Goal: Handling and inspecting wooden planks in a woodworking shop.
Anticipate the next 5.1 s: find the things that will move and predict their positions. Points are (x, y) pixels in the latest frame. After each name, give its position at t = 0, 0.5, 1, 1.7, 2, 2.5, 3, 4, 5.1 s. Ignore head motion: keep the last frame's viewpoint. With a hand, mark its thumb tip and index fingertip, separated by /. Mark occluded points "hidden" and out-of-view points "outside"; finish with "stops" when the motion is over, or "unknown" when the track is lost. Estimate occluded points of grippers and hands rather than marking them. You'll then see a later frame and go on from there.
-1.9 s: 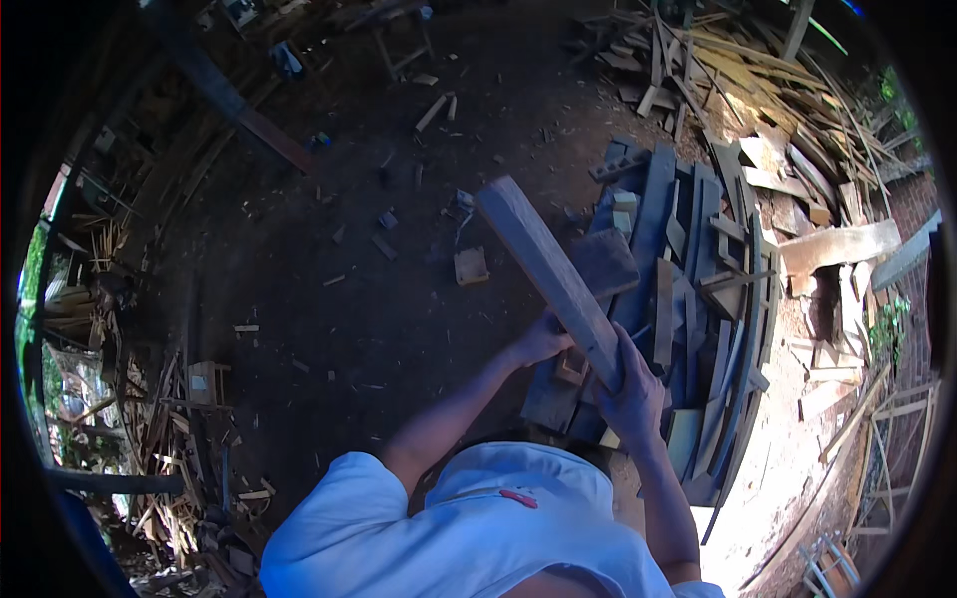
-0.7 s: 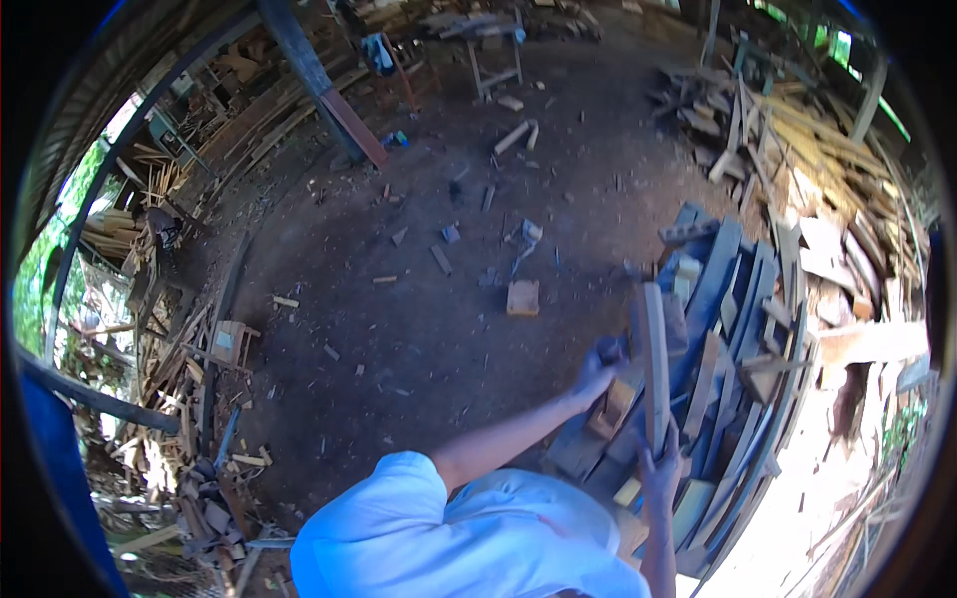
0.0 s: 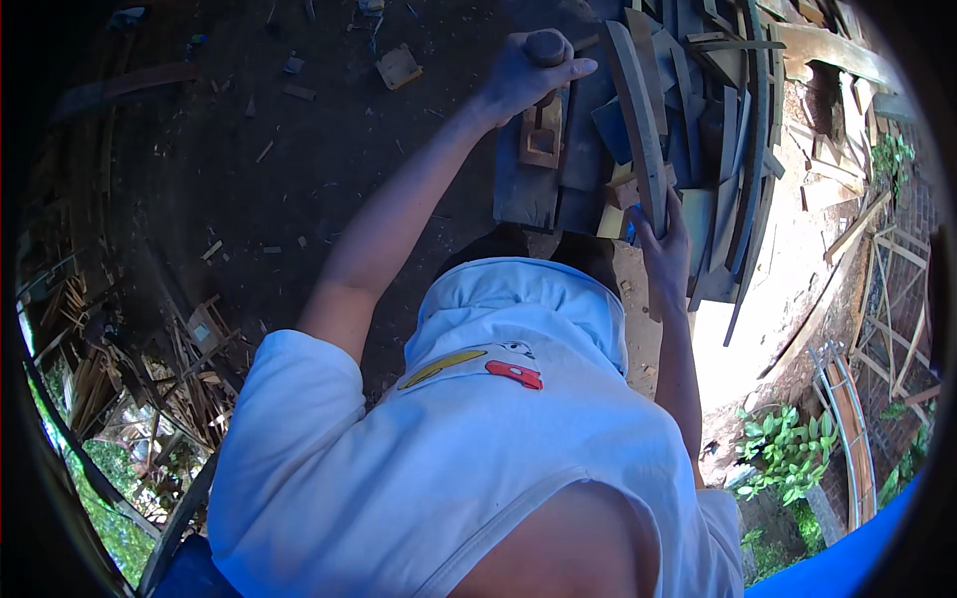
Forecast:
long wooden beam: (646, 149) (695, 104) (595, 80) (647, 91) (665, 65) (654, 56) (629, 6) (641, 74) (636, 94)
wooden-handled chisel: (544, 67) (570, 81) (551, 76) (557, 70) (572, 81) (553, 75) (565, 90) (577, 113) (554, 105)
left hand: (594, 70)/(572, 73) (613, 95)/(590, 93) (599, 81)/(585, 75) (599, 62)/(587, 74) (607, 77)/(595, 79) (588, 67)/(576, 78) (603, 77)/(588, 85) (621, 102)/(604, 108) (591, 94)/(575, 104)
right hand: (634, 209)/(665, 184) (664, 148)/(700, 102) (608, 152)/(636, 94) (638, 170)/(667, 138) (644, 123)/(687, 66) (640, 121)/(665, 79) (646, 119)/(664, 74) (648, 170)/(666, 131) (639, 196)/(658, 154)

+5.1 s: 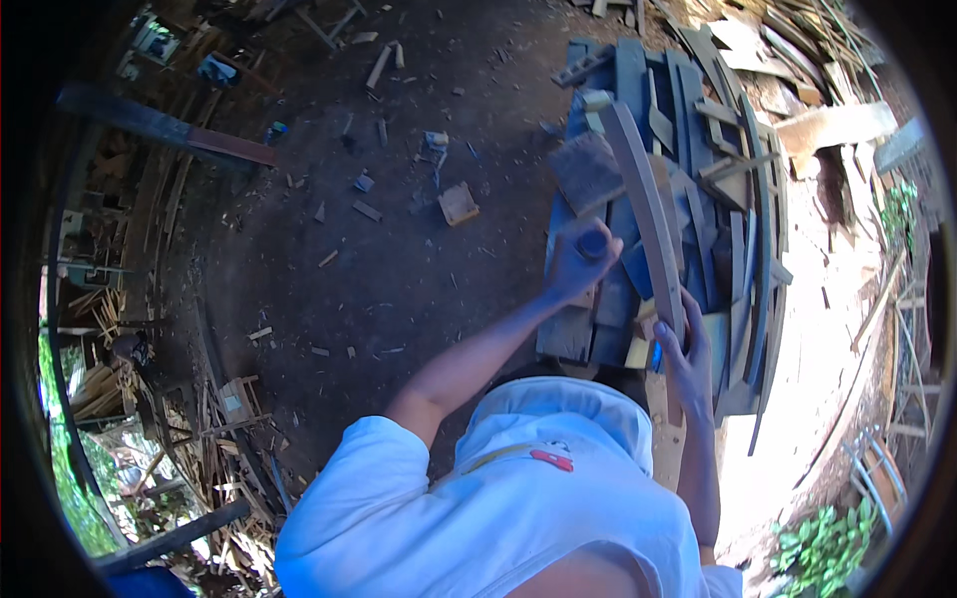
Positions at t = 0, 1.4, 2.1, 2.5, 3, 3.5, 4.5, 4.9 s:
long wooden beam: (653, 239) (600, 217) (650, 197) (656, 192) (614, 210) (608, 230) (655, 252) (663, 280)
wooden-handled chisel: (591, 253) (578, 240) (590, 228) (606, 257) (606, 260) (589, 262) (567, 219) (585, 225)
left hand: (620, 242)/(607, 251) (615, 232)/(612, 223) (618, 224)/(607, 227) (631, 252)/(623, 250) (627, 268)/(629, 255) (613, 257)/(604, 247) (590, 196)/(577, 215) (616, 213)/(606, 223)
right hand: (656, 325)/(673, 288) (631, 299)/(659, 237) (658, 285)/(679, 249) (664, 295)/(683, 243) (644, 311)/(664, 254) (639, 320)/(657, 266) (651, 336)/(677, 298) (653, 349)/(682, 312)

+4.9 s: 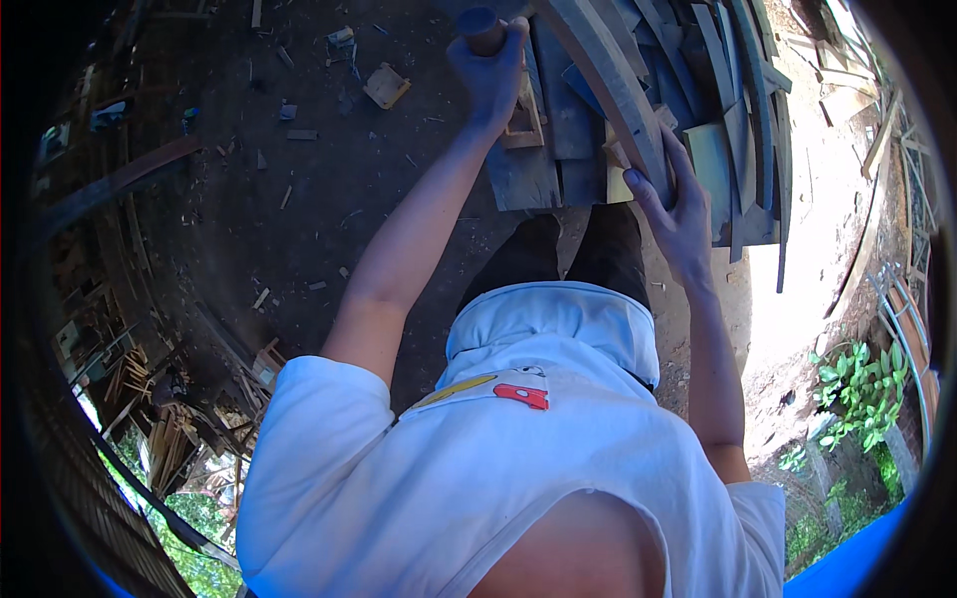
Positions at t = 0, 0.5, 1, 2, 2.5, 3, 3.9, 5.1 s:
long wooden beam: (616, 87) (619, 57) (632, 30) outside outside outside (583, 0) (556, 9)
wooden-handled chisel: (490, 49) (517, 50) (586, 79) (564, 56) (539, 52) (541, 60) (440, 64) (490, 52)
left hand: (525, 22)/(517, 38) (546, 26)/(537, 31) (633, 77)/(610, 63) (603, 30)/(574, 33) (563, 14)/(541, 26) (566, 20)/(542, 25) (432, 26)/(450, 47) (511, 18)/(499, 30)
right hand: (629, 177)/(657, 124) (605, 123)/(635, 45) (650, 109)/(670, 64) (659, 82)/(672, 46) (575, 31)/outside (558, 51)/outside (617, 88)/(634, 37) (614, 110)/(628, 43)

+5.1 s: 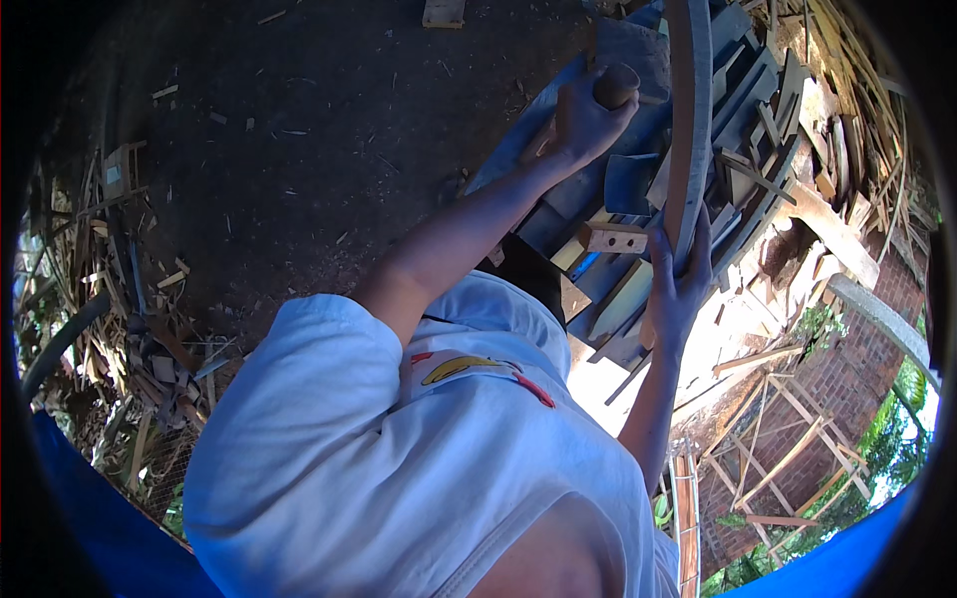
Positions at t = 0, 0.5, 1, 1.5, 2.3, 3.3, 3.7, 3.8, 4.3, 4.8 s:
long wooden beam: (688, 142) (687, 187) (729, 190) (675, 135) (713, 199) (716, 129) (665, 125) (683, 134) (702, 155) (654, 141)
wooden-handled chisel: (601, 99) (626, 152) (630, 176) (618, 160) (600, 112) (610, 154) (610, 164) (617, 168) (625, 174) (603, 164)
left hand: (644, 102)/(624, 95) (667, 185)/(647, 143) (672, 196)/(655, 167) (651, 174)/(640, 144) (636, 118)/(626, 116) (645, 166)/(636, 160) (651, 177)/(640, 168) (655, 180)/(641, 170) (654, 189)/(645, 171) (631, 167)/(634, 161)
right hand: (652, 229)/(693, 199) (643, 254)/(679, 234) (668, 263)/(703, 250) (644, 240)/(696, 211) (651, 271)/(685, 256) (664, 240)/(720, 212) (647, 226)/(702, 196) (652, 230)/(707, 200) (649, 242)/(703, 216) (623, 245)/(677, 209)

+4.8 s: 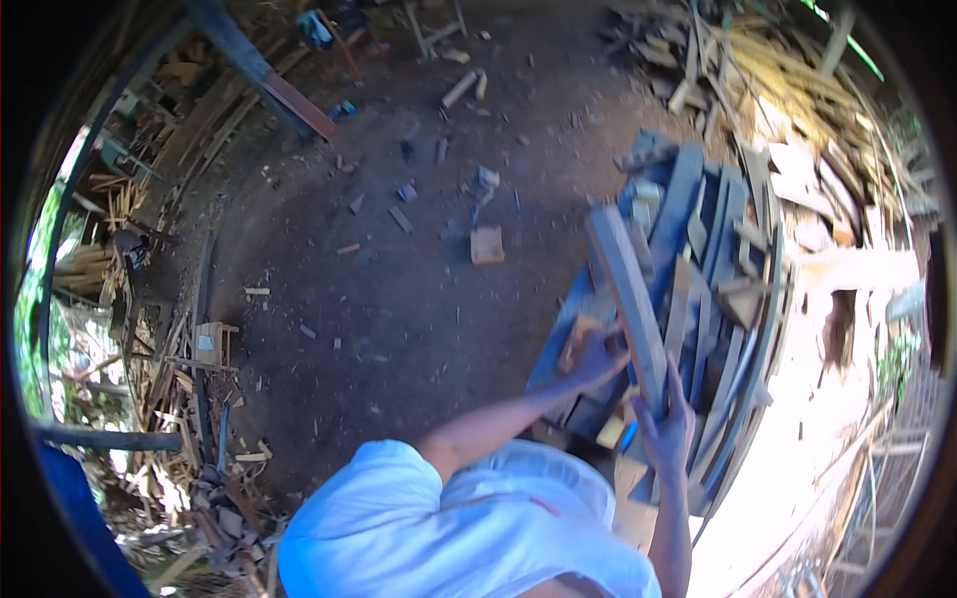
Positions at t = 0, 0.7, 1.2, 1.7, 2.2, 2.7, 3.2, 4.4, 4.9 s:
long wooden beam: (636, 314) (661, 351) (660, 340) (627, 288) (654, 338) (658, 313) (629, 291) (636, 307) (632, 313)
wooden-handled chisel: (612, 347) (548, 301) (598, 327) (606, 322) (588, 316) (593, 315) (600, 330) (574, 310) (578, 328)
left hand: (633, 341)/(634, 335) (561, 294)/(554, 283) (618, 326)/(604, 310) (622, 326)/(610, 306) (605, 325)/(591, 302) (610, 326)/(597, 303) (613, 343)/(617, 317) (598, 321)/(585, 316) (589, 353)/(592, 339)
right hand: (636, 403)/(671, 357) (638, 416)/(672, 393) (640, 405)/(675, 377) (635, 376)/(660, 332) (639, 388)/(661, 366) (642, 377)/(669, 350) (626, 375)/(655, 333) (626, 383)/(655, 348) (621, 389)/(648, 355)

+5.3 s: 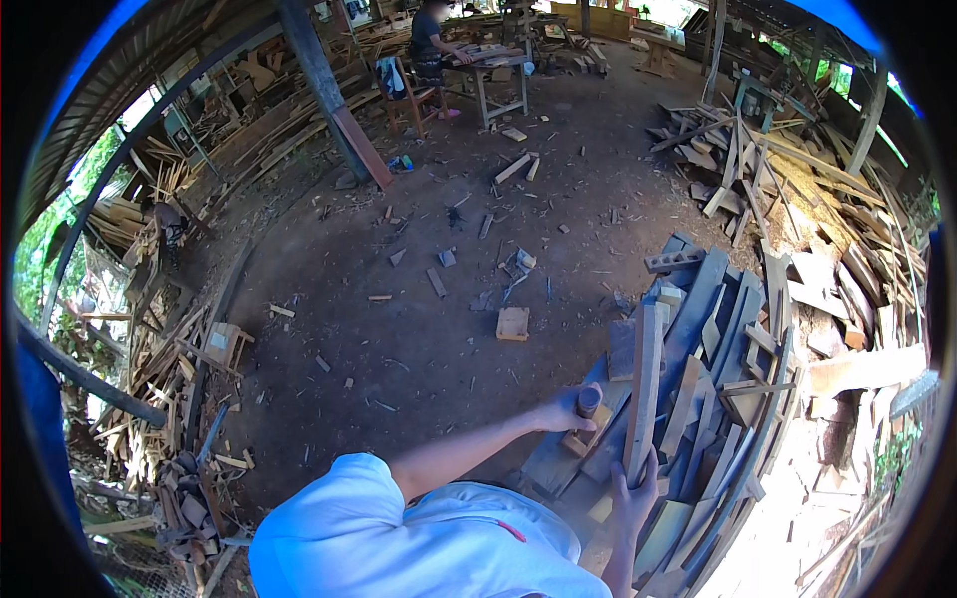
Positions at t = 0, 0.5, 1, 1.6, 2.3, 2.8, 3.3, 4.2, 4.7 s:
long wooden beam: (643, 404) (635, 400) (586, 377) (602, 389) (650, 427) (651, 435) (655, 444) (612, 373) (670, 387)
wooden-handled chisel: (586, 405) (589, 410) (579, 415) (568, 422) (576, 396) (585, 377) (593, 391) (588, 388) (585, 387)
left hand: (594, 426)/(592, 409) (590, 423)/(592, 413) (596, 425)/(600, 407) (582, 430)/(587, 418) (579, 415)/(589, 406) (587, 381)/(592, 357) (593, 405)/(605, 386) (612, 424)/(616, 409) (607, 391)/(596, 394)
right hand: (618, 469)/(648, 444) (611, 467)/(644, 441) (592, 467)/(632, 424) (598, 467)/(635, 429) (625, 466)/(660, 446) (623, 469)/(658, 450) (625, 480)/(661, 461) (617, 457)/(659, 411) (641, 466)/(676, 439)

